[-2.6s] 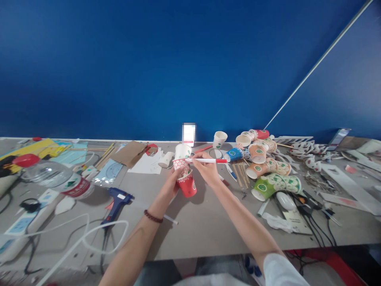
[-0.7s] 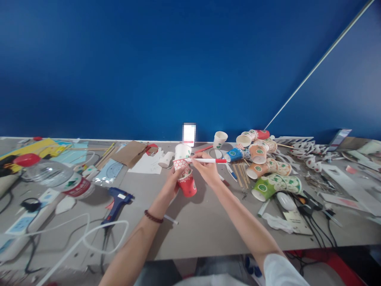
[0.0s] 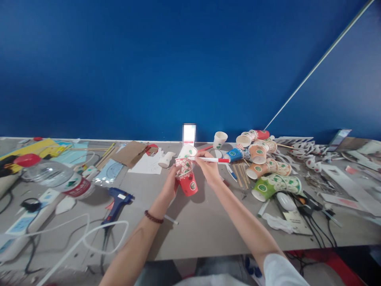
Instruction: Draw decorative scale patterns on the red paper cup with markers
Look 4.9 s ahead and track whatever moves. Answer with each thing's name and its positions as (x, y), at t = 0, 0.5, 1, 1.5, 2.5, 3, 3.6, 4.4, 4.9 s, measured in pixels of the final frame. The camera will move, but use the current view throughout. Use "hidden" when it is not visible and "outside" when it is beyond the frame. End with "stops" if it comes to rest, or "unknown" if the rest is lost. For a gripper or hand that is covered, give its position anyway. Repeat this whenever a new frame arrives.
red and white marker: (212, 160) (209, 161) stops

